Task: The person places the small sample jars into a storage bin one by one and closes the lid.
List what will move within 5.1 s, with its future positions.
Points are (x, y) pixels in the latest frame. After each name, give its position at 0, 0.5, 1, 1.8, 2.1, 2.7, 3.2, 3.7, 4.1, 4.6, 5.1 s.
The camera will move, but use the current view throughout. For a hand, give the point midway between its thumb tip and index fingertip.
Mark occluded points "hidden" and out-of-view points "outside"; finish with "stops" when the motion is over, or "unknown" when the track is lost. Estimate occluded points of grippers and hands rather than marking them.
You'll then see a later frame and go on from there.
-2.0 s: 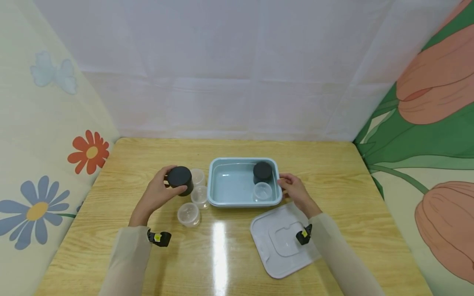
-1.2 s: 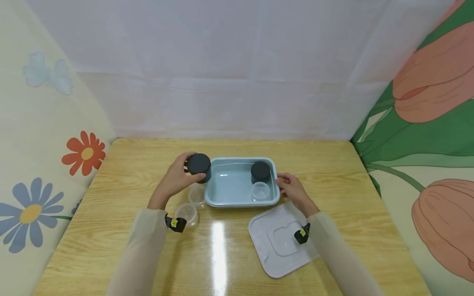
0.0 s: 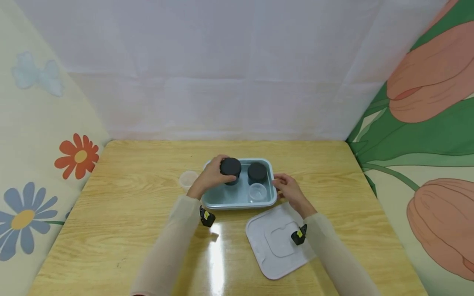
left hand: (224, 166) (229, 171) (231, 173) (228, 171) (225, 170) (213, 165) (197, 164) (185, 168) (185, 173) (182, 176) (179, 178)

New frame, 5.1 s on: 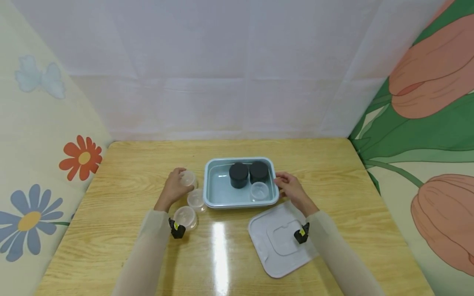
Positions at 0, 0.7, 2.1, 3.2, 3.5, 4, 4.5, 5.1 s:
small clear plastic jar: (187, 178) (185, 180) (190, 165) (217, 172) (221, 176) (229, 185) (235, 188) (240, 188)
left hand: (181, 178) (180, 179) (185, 164) (212, 170) (217, 175) (224, 185) (229, 189) (235, 189)

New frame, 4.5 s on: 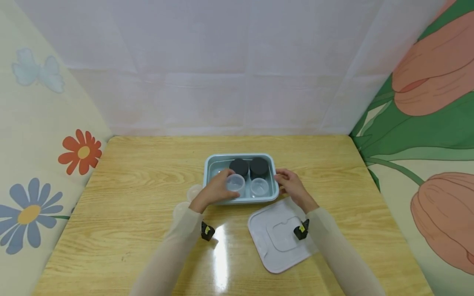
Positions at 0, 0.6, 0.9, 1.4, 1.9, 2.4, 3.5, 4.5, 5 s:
left hand: (229, 185) (235, 186) (235, 185) (234, 185) (234, 185) (227, 182) (207, 178) (183, 191) (181, 202)

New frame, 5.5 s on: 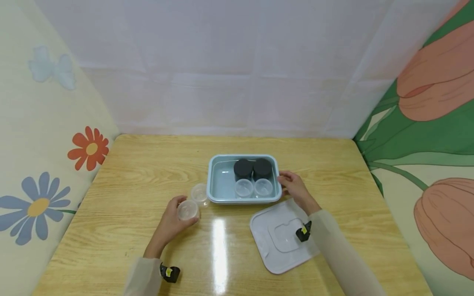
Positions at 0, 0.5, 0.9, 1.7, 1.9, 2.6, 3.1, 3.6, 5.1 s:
small clear plastic jar: (187, 211) (187, 211) (185, 211) (181, 199) (179, 195) (178, 181) (193, 170) (210, 162) (221, 162)
left hand: (184, 208) (183, 210) (182, 209) (176, 197) (175, 193) (174, 179) (189, 167) (204, 160) (216, 161)

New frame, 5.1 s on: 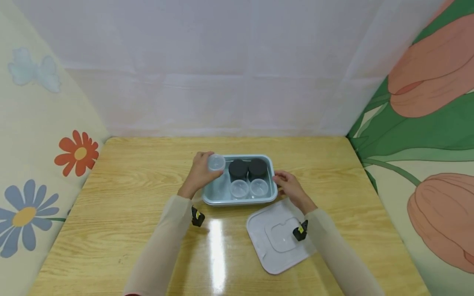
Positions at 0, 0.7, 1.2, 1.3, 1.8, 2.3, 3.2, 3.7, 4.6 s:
small clear plastic jar: (216, 164) (217, 166) (219, 174) stops
left hand: (210, 162) (211, 164) (208, 165) (207, 164) (202, 163) (190, 167) (184, 180) (189, 187) (191, 191)

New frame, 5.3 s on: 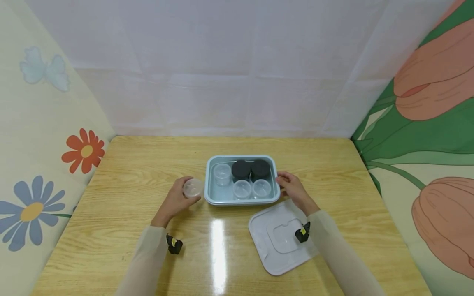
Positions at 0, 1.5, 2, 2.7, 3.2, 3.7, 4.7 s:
small clear plastic jar: (193, 188) (194, 170) (197, 166) (219, 173) (223, 179) (222, 180) (223, 184)
left hand: (187, 187) (189, 168) (194, 165) (214, 171) (218, 177) (218, 179) (217, 182)

